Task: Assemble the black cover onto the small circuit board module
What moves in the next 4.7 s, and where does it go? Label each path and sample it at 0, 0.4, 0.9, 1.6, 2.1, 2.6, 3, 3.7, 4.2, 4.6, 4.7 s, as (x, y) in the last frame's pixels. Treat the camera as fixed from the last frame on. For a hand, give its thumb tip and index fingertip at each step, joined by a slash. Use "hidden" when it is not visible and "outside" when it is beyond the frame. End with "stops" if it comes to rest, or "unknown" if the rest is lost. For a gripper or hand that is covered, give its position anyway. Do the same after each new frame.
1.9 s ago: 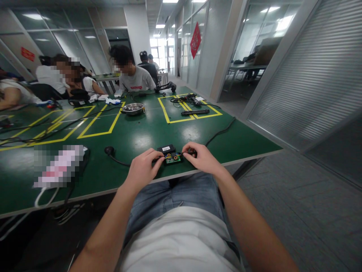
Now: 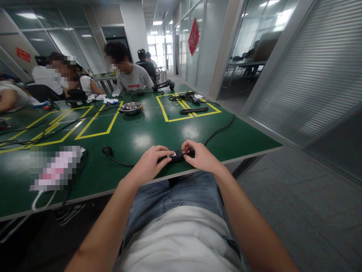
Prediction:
black cover with white label: (174, 155) (173, 156) (168, 149) (167, 149) (167, 149) (163, 147) (174, 156) (166, 148) stops
left hand: (170, 158)/(175, 155) (171, 160)/(175, 155) (163, 150)/(165, 152) (162, 157)/(162, 160) (162, 158)/(163, 157) (161, 151)/(165, 146) (168, 161)/(175, 155) (161, 151)/(164, 149) (165, 160)/(165, 161) stops

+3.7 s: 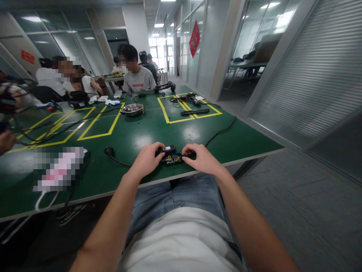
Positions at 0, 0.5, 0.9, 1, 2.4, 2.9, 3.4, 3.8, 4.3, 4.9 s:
black cover with white label: (167, 150) (166, 150) (166, 150) (166, 150) (173, 156) (173, 155) (163, 148) stops
left hand: (162, 153)/(165, 150) (165, 161)/(166, 163) (165, 160)/(164, 162) (164, 160)/(164, 163) (167, 160)/(173, 156) (169, 160)/(175, 156) (159, 152)/(161, 150) (163, 160)/(161, 162) (162, 158)/(161, 162) (162, 152)/(165, 147)

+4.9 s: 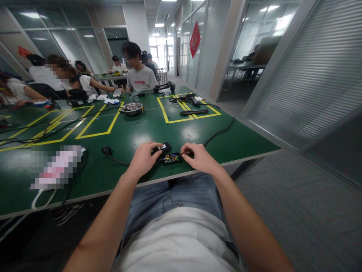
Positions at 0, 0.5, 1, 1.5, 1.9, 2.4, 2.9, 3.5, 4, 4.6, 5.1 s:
black cover with white label: (162, 148) (173, 157) (173, 156) (173, 156) (163, 146) (165, 150) (165, 150) (165, 150) (161, 150) (173, 156) (170, 153)
left hand: (161, 151)/(164, 147) (169, 160)/(174, 155) (169, 161)/(174, 156) (169, 161)/(174, 155) (160, 152)/(161, 148) (164, 158)/(162, 160) (160, 157)/(161, 160) (161, 158)/(161, 162) (159, 152)/(162, 150) (169, 160)/(174, 156) (166, 157)/(169, 152)

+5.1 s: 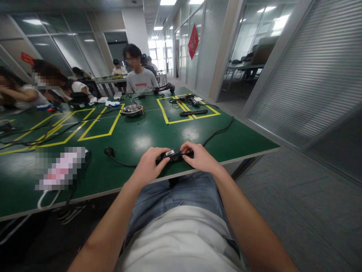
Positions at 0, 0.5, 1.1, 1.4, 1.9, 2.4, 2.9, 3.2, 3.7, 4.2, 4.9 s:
black cover with white label: (170, 153) (166, 150) (166, 150) (167, 149) (159, 149) (173, 156) (173, 156) (161, 145) (164, 150) stops
left hand: (167, 158)/(169, 152) (160, 155)/(161, 157) (161, 157)/(162, 161) (162, 157)/(166, 155) (158, 152)/(159, 149) (169, 161)/(176, 156) (169, 161)/(174, 157) (158, 152)/(159, 148) (163, 160)/(163, 161) (162, 158)/(162, 163) (161, 152)/(163, 148)

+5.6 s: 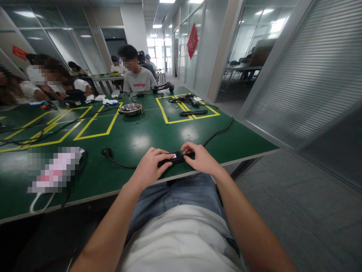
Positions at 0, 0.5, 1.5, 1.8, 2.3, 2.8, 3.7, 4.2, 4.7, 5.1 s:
black cover with white label: (174, 157) (164, 150) (166, 149) (166, 149) (160, 149) (174, 157) (165, 150) stops
left hand: (171, 163)/(175, 158) (160, 153)/(163, 151) (162, 155)/(163, 158) (162, 156)/(162, 157) (159, 154)/(161, 151) (169, 162)/(176, 157) (159, 153)/(162, 152) (162, 159)/(162, 161) stops

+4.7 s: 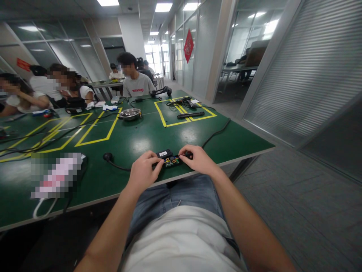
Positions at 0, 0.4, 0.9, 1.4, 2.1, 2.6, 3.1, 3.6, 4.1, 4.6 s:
black cover with white label: (164, 153) (164, 153) (166, 153) (170, 157) (172, 159) (164, 154) (163, 154) (163, 154) (167, 153) (166, 152)
left hand: (162, 161)/(163, 163) (160, 161)/(161, 164) (161, 157)/(166, 154) (167, 162)/(172, 155) (168, 162)/(173, 158) (160, 157)/(161, 158) (161, 161)/(161, 165) (158, 158)/(163, 152) stops

